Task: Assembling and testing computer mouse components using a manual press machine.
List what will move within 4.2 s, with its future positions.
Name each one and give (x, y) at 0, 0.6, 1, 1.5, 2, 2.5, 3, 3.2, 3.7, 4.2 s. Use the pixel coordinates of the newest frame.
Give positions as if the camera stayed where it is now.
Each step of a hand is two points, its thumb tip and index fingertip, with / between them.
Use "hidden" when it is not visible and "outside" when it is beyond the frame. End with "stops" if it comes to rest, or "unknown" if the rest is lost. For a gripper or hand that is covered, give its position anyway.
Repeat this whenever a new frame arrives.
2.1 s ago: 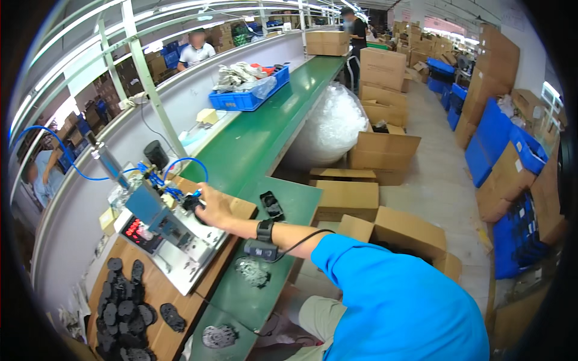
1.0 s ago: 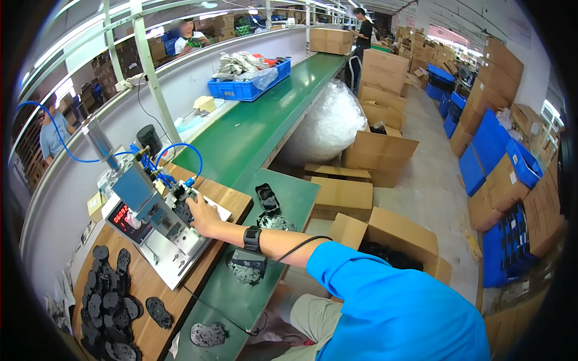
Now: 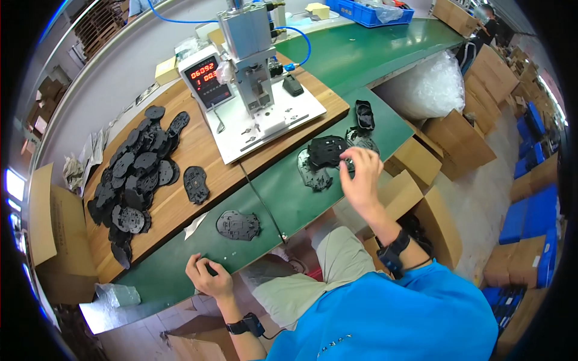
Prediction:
black plastic mouse base plate: (328, 152) (317, 161) (309, 212) (303, 254) (310, 114) (304, 70) (292, 74) stops
left hand: (211, 263)/(208, 262) (211, 260)/(208, 261) (227, 264)/(216, 257) (292, 265)/(283, 249) (240, 247)/(227, 235) (235, 235)/(219, 229) stops
right hand: (344, 166)/(345, 157) (312, 213)/(310, 190) (328, 221)/(321, 210) (324, 250)/(315, 247) (317, 118)/(319, 111) (302, 68)/(303, 64) (287, 88)/(294, 57) (287, 85)/(300, 59) (286, 87)/(294, 59) (288, 82)/(299, 56)

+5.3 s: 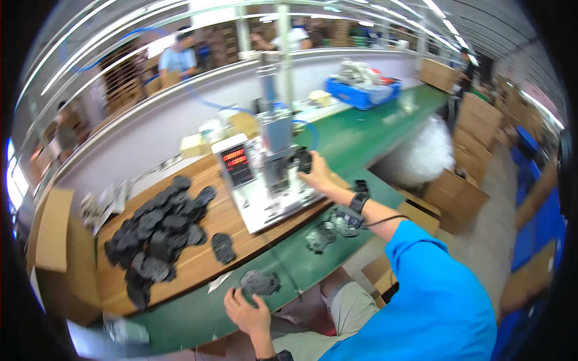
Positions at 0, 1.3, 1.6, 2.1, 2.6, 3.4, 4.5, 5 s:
black plastic mouse base plate: (260, 282) (274, 294) (260, 305) (289, 201) (283, 202) stops
left hand: (253, 299)/(238, 293) (258, 307)/(251, 293) (245, 305)/(232, 294) (251, 308)/(245, 299) stops
right hand: (297, 174)/(308, 154) (310, 317)/(295, 304) (281, 314)/(272, 311) (300, 212)/(292, 206) (293, 214)/(285, 208) (285, 210)/(279, 210) (288, 213)/(283, 210) (289, 213)/(281, 209)

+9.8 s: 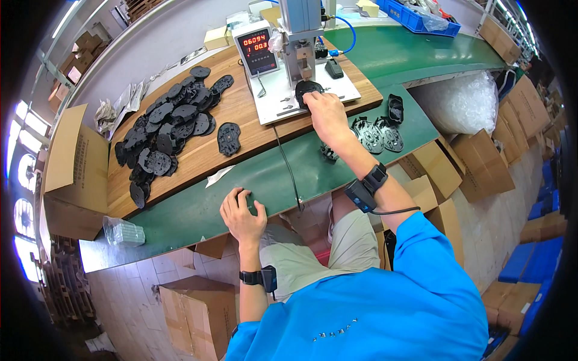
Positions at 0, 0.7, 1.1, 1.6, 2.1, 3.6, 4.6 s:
black plastic mouse base plate: (309, 95) (284, 131) (263, 208) (208, 154) (206, 158) (214, 148) (214, 148)
left hand: (255, 203)/(248, 193) (253, 203)/(242, 190) (252, 209)/(249, 194) (201, 174)/(197, 156) (203, 176)/(197, 156) (302, 84)/(297, 81) (301, 81)/(296, 80)
right hand: (314, 108)/(309, 102) (291, 138)/(284, 133) (280, 205)/(271, 196) (324, 110)/(325, 101) (313, 87)/(313, 85) (309, 82)/(309, 80) (305, 84)/(306, 84)

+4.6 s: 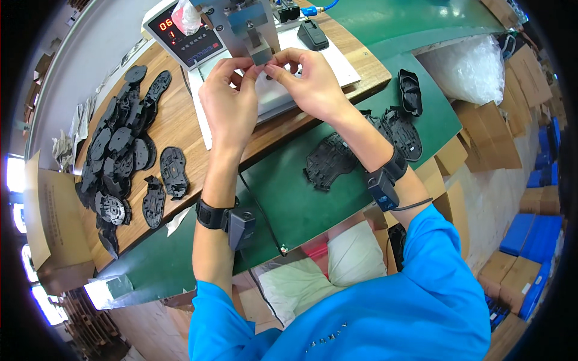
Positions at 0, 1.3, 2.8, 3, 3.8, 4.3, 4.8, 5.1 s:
left hand: (258, 66)/(251, 64) (260, 67)/(249, 70) (270, 71)/(263, 64) (270, 72)/(264, 64) (272, 72)/(269, 67) (277, 68)/(278, 69) (282, 70)/(282, 69) (285, 67)/(283, 70)
right hand: (265, 70)/(268, 67) (289, 61)/(284, 60) (276, 65)/(281, 42) (276, 65)/(279, 49) (274, 72)/(275, 57) (282, 70)/(283, 58) (283, 72)/(285, 59) (286, 75)/(289, 62)

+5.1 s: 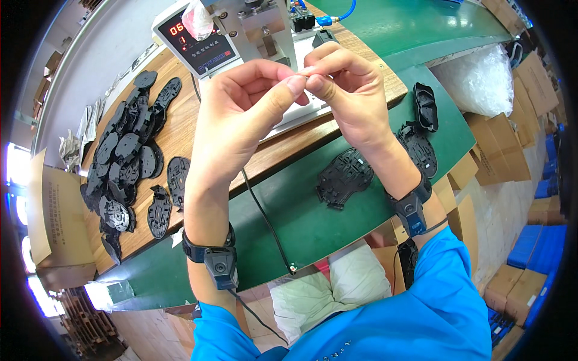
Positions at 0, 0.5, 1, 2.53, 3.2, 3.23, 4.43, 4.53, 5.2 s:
left hand: (303, 78)/(300, 82) (297, 73)/(301, 79) (299, 73)/(302, 80) (304, 88)/(291, 81) (267, 329)/(261, 331) (267, 332)/(262, 335) (153, 297)/(152, 295) (162, 295)/(161, 293) (227, 214)/(224, 209)
right hand: (304, 87)/(307, 73) (306, 84)/(302, 70) (309, 80)/(305, 70) (302, 76)/(299, 72) (267, 323)/(264, 321) (267, 327)/(265, 324) (306, 300)/(301, 295) (325, 277)/(319, 272) (303, 222)/(308, 218)

